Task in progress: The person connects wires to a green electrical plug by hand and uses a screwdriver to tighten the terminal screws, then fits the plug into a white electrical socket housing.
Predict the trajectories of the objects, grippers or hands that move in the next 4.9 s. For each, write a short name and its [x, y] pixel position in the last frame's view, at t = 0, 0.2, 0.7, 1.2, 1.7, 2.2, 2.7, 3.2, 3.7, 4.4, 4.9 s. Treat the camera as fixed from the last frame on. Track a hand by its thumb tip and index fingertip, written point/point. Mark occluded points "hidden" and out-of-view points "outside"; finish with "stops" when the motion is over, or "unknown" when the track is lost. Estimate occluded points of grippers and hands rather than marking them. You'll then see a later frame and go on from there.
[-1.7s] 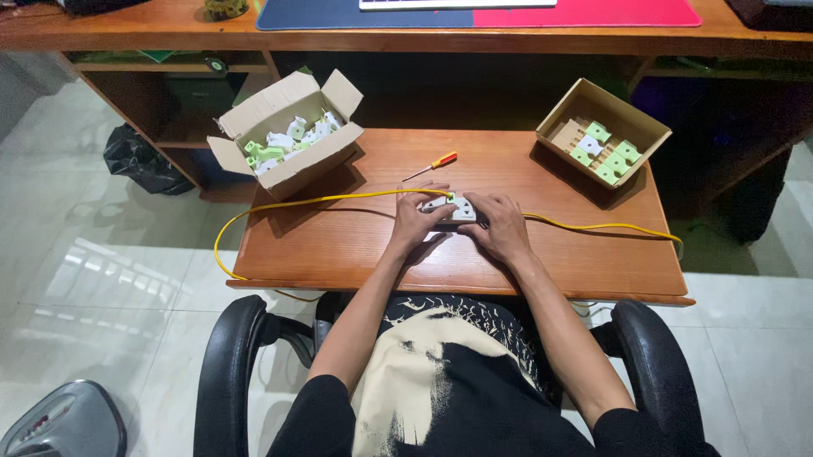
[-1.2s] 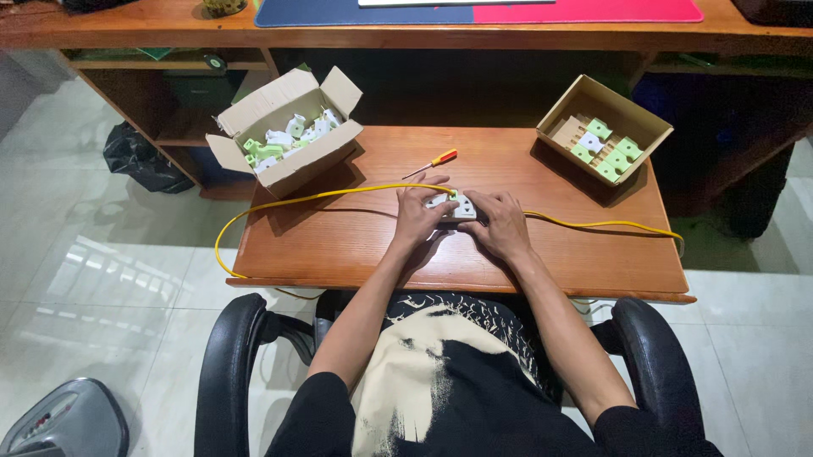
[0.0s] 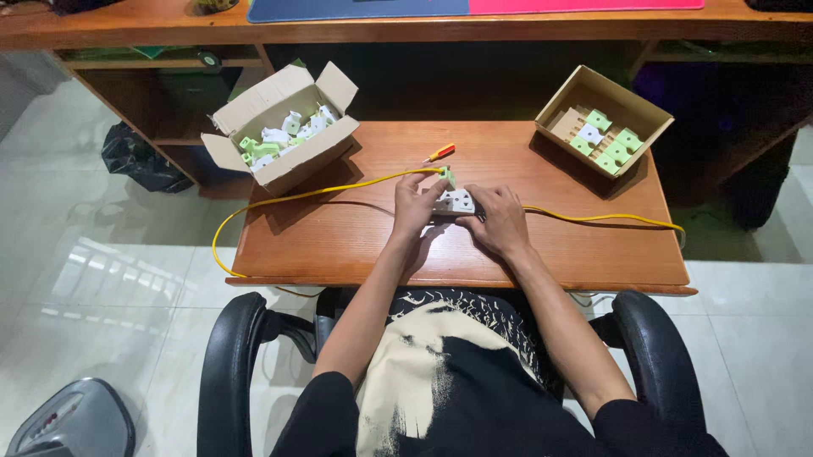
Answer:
white power strip: [451, 203] [480, 180] [495, 172] stops
orange-handled screwdriver: [431, 159] [431, 159] [431, 159] [431, 159] [432, 159] [440, 175] [448, 191] [446, 202] [455, 203] stops
green plug body: [448, 178] [431, 177] [435, 198] [451, 200] [421, 196] [403, 191] [403, 184] [406, 185] [418, 191] stops
green plug cover: [450, 178] [431, 176] [435, 197] [451, 199] [422, 195] [404, 191] [405, 183] [408, 185] [421, 191] stops
yellow cable: [330, 189] [324, 190] [323, 196] [332, 201] [321, 196] [313, 203] [311, 207] [314, 207] stops
brass plug pin: hidden hidden hidden hidden hidden [396, 180] [398, 170] [403, 172] [423, 180] stops
brass plug pin: hidden hidden hidden hidden hidden [404, 178] [405, 170] [410, 171] [426, 181] stops
left hand: [452, 187]/[444, 169] [431, 182]/[423, 173] [424, 205]/[424, 195] [433, 221]/[429, 216] [426, 204]/[420, 190] [414, 199]/[406, 191] [411, 191]/[403, 187] [412, 191]/[403, 183] [425, 200]/[419, 191] stops
right hand: [460, 222]/[465, 187] [484, 204]/[505, 181] [470, 198]/[479, 177] [446, 198]/[444, 184] [424, 173]/[420, 158] [422, 205]/[418, 196] [456, 197]/[452, 192] [453, 203]/[447, 200] [455, 201]/[456, 192] [458, 199]/[460, 186] [469, 192]/[467, 191]

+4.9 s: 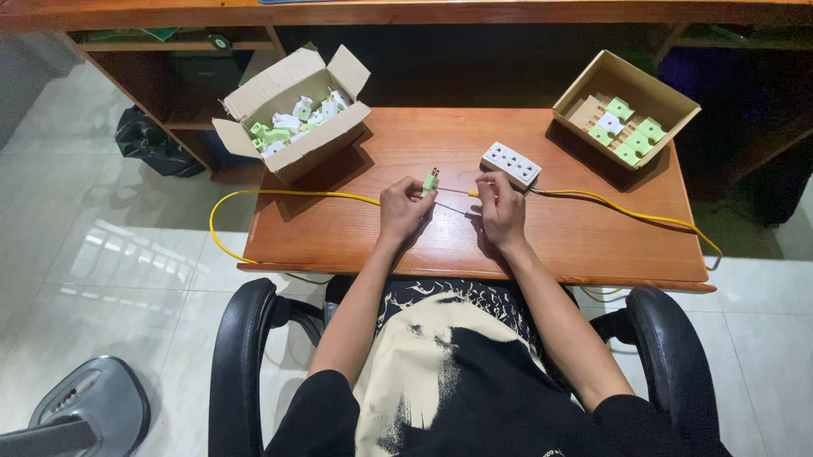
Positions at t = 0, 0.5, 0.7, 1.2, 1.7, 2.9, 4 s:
right hand: [480, 182]/[478, 181] [473, 193]/[477, 167] [480, 186]/[472, 183] [473, 189]/[478, 167] [473, 193]/[478, 164] [472, 195]/[473, 168] [469, 198]/[472, 165]

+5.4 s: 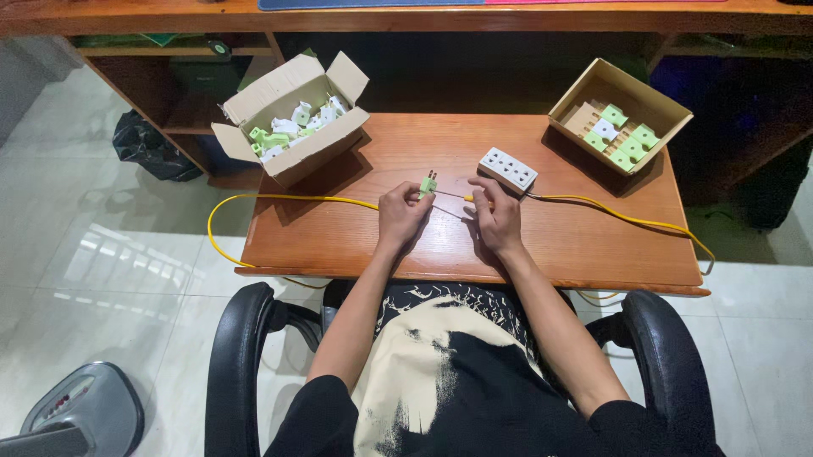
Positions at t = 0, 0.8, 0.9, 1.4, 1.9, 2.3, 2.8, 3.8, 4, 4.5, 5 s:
orange-handled screwdriver: [466, 198] [453, 179] [452, 180] [452, 180] [452, 180] [452, 180] [452, 180] [452, 180] [452, 180] [459, 181] [460, 185]
green plug body: [427, 185] [427, 183] [428, 184] [422, 185] [410, 173] [433, 200] [432, 202] [432, 211] stops
green plug cover: [429, 185] [429, 183] [429, 184] [423, 185] [411, 173] [433, 197] [432, 200] [437, 184] stops
brass plug pin: [431, 174] [432, 170] [434, 171] hidden hidden hidden hidden [441, 205] [441, 204] hidden hidden
brass plug pin: [434, 175] [437, 174] [437, 175] hidden hidden hidden hidden [443, 211] [443, 210] hidden hidden
left hand: [433, 195]/[426, 187] [430, 192]/[428, 181] [429, 191]/[428, 179] [424, 190]/[423, 179] [407, 181]/[409, 158] [427, 195]/[439, 189] [433, 215]/[436, 192] [435, 221]/[435, 201] [435, 220]/[436, 200] [428, 200]/[428, 192] [427, 185]/[426, 180]
right hand: [474, 192]/[467, 181] [452, 191]/[459, 178] [447, 188]/[450, 173] [429, 193]/[428, 176] [474, 182]/[461, 165] [435, 208]/[432, 187] [437, 205]/[431, 192] [443, 177]/[451, 180] [444, 176]/[450, 177] [464, 189]/[459, 179] [474, 198]/[475, 185]

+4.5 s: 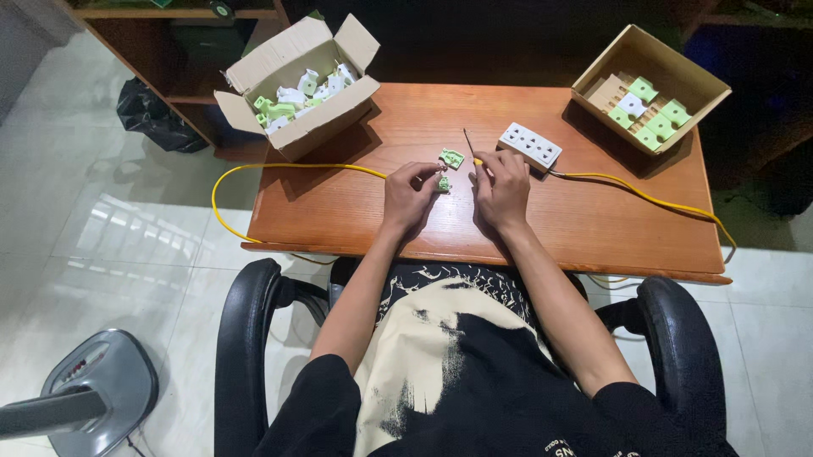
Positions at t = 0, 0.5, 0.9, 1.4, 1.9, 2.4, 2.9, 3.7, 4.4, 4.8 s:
orange-handled screwdriver: [475, 157] [475, 161] [484, 156] [481, 163] [476, 171] [477, 170] [483, 176] stops
brass plug pin: hidden hidden hidden hidden [449, 158] [453, 161] hidden hidden [461, 177] [461, 177]
left hand: [439, 177]/[440, 168] [439, 160]/[439, 155] [459, 187]/[454, 161] [439, 166]/[444, 157] stops
right hand: [478, 166]/[474, 155] [488, 175]/[489, 161] [514, 156]/[500, 159] [514, 161]/[498, 163] [507, 165]/[492, 166] [508, 166]/[493, 166] [492, 167]/[491, 160] [493, 174]/[483, 166] [493, 168]/[483, 159] [491, 168]/[488, 149]

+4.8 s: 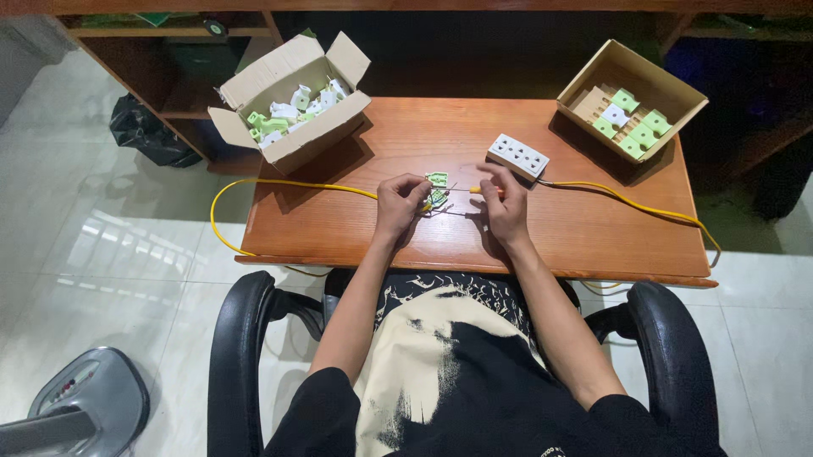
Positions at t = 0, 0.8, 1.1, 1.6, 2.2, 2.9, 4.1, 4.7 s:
orange-handled screwdriver: [471, 190] [472, 185] [472, 185] [489, 171] [479, 171] stops
brass plug pin: [448, 208] [448, 207] [448, 207] [448, 209] [450, 203] [451, 195] [448, 192] [455, 199]
left hand: [430, 180]/[430, 178] [430, 179]/[429, 177] [430, 179]/[428, 177] [434, 182]/[435, 179] [437, 189]/[441, 186] [437, 188]/[437, 172] [436, 190]/[433, 189] [443, 203]/[445, 174]
right hand: [479, 179]/[477, 160] [476, 191]/[475, 161] [480, 181]/[477, 160] [487, 177]/[490, 164] [441, 187]/[435, 172] [457, 169]/[455, 159] [461, 185]/[455, 185] [479, 192]/[487, 173]

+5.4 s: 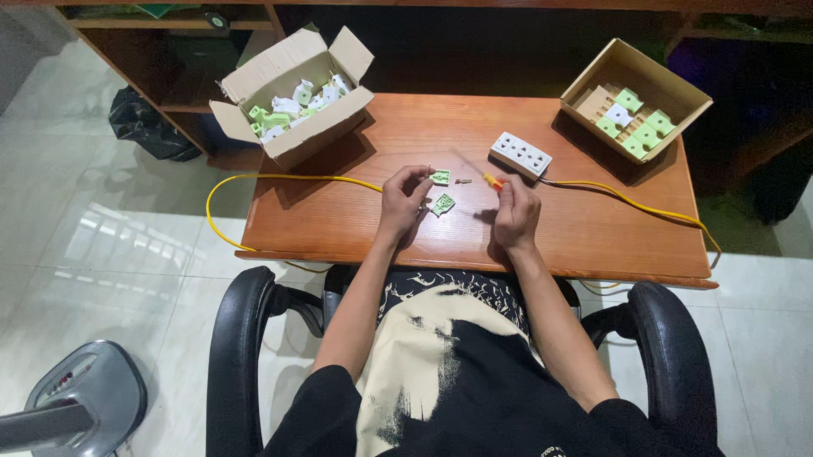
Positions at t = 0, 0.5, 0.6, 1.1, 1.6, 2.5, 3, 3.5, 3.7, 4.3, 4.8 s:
orange-handled screwdriver: [485, 176] [470, 190] [470, 191] [471, 191] [473, 192] [473, 192] [475, 189] [475, 191] [496, 177] stops
left hand: [432, 179]/[432, 167] [434, 179]/[425, 168] [435, 180]/[425, 169] [430, 175]/[430, 171] [433, 179]/[432, 175] [432, 179]/[433, 175] [433, 181]/[434, 176] [434, 181]/[434, 176] [434, 181]/[434, 177] [439, 188]/[440, 182] [440, 190]/[443, 181]
right hand: [507, 181]/[494, 183] [490, 188]/[482, 193] [490, 187]/[482, 193] [488, 185]/[478, 183] [485, 187]/[474, 179] [487, 188]/[478, 175] [475, 192]/[477, 170] [478, 188]/[475, 174] [500, 179]/[497, 174] [479, 188]/[481, 180] [449, 180]/[440, 183]

